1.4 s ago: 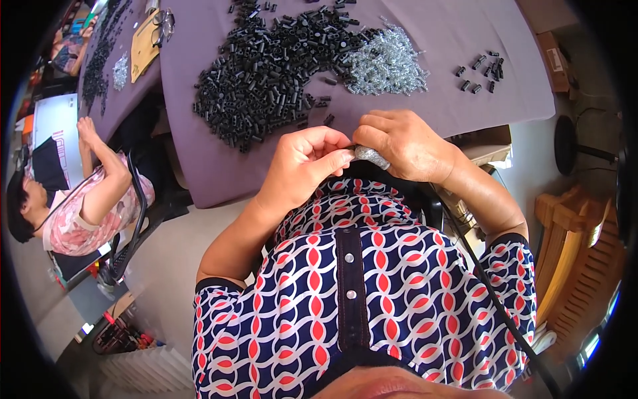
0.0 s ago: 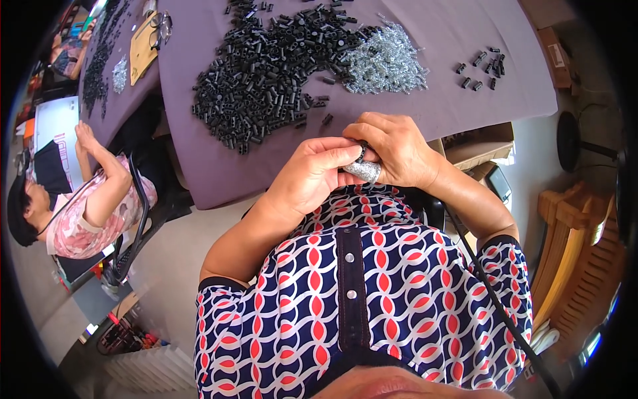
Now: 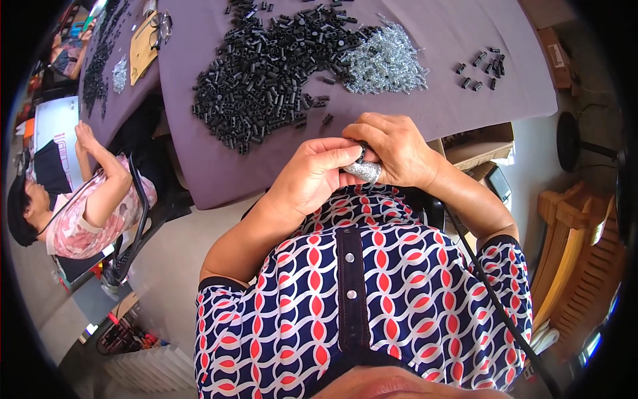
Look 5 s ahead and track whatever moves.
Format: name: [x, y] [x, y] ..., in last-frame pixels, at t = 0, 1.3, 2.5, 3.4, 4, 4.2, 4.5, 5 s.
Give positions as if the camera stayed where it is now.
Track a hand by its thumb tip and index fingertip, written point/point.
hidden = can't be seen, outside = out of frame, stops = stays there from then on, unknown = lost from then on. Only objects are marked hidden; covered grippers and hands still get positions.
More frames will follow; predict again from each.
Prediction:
small black plastic tube: [327, 120] [323, 135] hidden hidden hidden hidden hidden hidden
left hand: [351, 147]/[368, 150] [320, 138]/[318, 130] [333, 142]/[343, 114] [330, 138]/[341, 109] [331, 138]/[339, 108] [331, 137]/[336, 109] [331, 146]/[341, 118] [328, 151]/[338, 126]
right hand: [354, 167]/[348, 135] [360, 148]/[352, 106] [385, 136]/[357, 116] [387, 138]/[357, 116] [384, 136]/[353, 114] [385, 130]/[358, 108] [379, 131]/[348, 110] [378, 123]/[349, 99]

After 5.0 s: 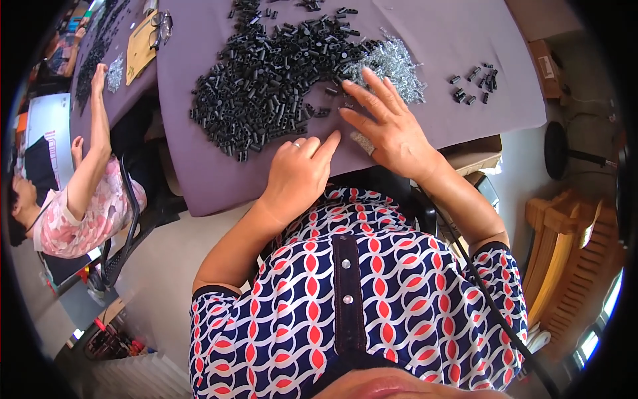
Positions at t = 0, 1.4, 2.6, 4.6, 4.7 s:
small black plastic tube: hidden [344, 146] [337, 159] [344, 149] [344, 149]
left hand: [326, 160]/[337, 136] [340, 151]/[344, 144] [331, 163]/[337, 160] [338, 154]/[343, 148] [339, 154]/[343, 148]
right hand: [376, 134]/[349, 110] [366, 147]/[353, 134] [314, 98]/[309, 94] [358, 150]/[352, 144] [357, 151]/[352, 145]

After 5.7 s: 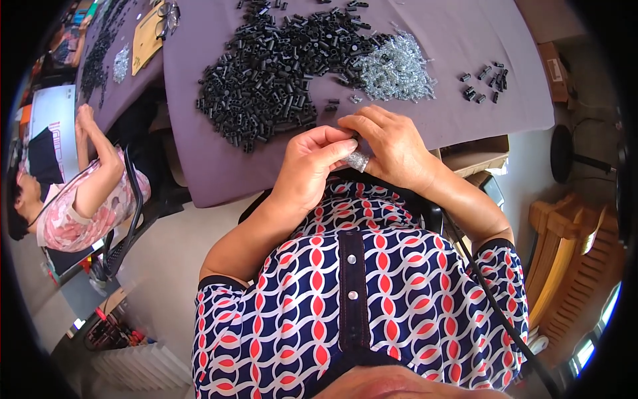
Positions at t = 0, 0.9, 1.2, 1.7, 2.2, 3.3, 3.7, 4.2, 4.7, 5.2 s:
small black plastic tube: [355, 138] [452, 93] hidden hidden hidden hidden hidden hidden hidden hidden
small black plastic tube: [331, 109] [330, 106] [331, 104] [322, 114] [326, 115] [340, 136] [343, 146] [337, 144] [332, 141] [335, 145]
left hand: [345, 140]/[352, 136] [328, 111]/[327, 97] [329, 107]/[328, 102] [320, 119]/[318, 107] [319, 119]/[320, 109] [335, 141]/[339, 131] [341, 150]/[345, 141] [343, 183]/[349, 177] [328, 148]/[331, 142] [333, 152]/[335, 146]
right hand: [356, 155]/[345, 122] [444, 97]/[453, 68] [422, 113]/[418, 79] [381, 150]/[349, 127] [368, 153]/[341, 139] [356, 142]/[353, 129] [355, 149]/[353, 141] [354, 178]/[349, 155] [336, 72]/[333, 66] [365, 79]/[353, 67]

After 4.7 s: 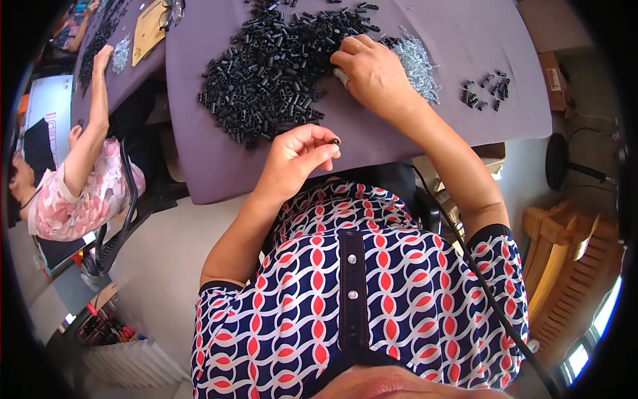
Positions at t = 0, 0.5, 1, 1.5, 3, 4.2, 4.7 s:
small black plastic tube: [335, 142] [337, 146] [337, 145] [339, 144] [348, 149] [356, 142] [362, 153]
left hand: [332, 148]/[334, 142] [336, 153]/[338, 147] [336, 151]/[338, 145] [337, 151]/[339, 146] [348, 156]/[347, 144] [350, 146]/[354, 138] [353, 148]/[368, 151]
right hand: [342, 73]/[339, 67] [371, 81]/[360, 69] [348, 90]/[340, 80] [344, 101]/[338, 89] [373, 156]/[357, 137] [362, 155]/[353, 127] [355, 168]/[351, 133]

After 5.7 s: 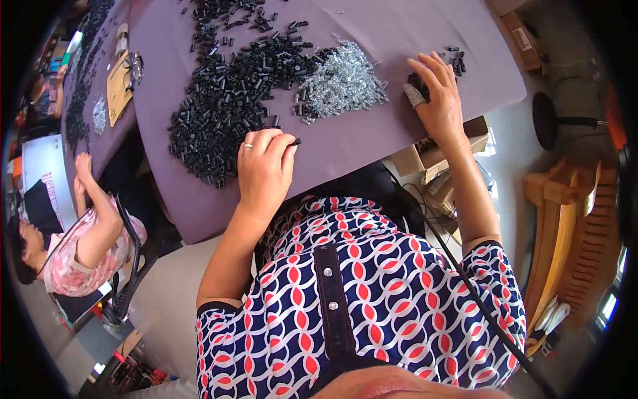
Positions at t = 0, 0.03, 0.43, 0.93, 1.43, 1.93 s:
small black plastic tube: [296, 142] [296, 142] [295, 154] [284, 163] [282, 162] [296, 162]
left hand: [292, 147]/[291, 140] [292, 147]/[290, 141] [294, 160]/[294, 149] [282, 167]/[282, 155] [281, 170]/[283, 160] [295, 169]/[295, 159]
right hand: [415, 90]/[413, 63] [416, 90]/[411, 65] [385, 111]/[372, 92] [344, 145]/[312, 129] [333, 138]/[311, 135] [329, 159]/[309, 152]

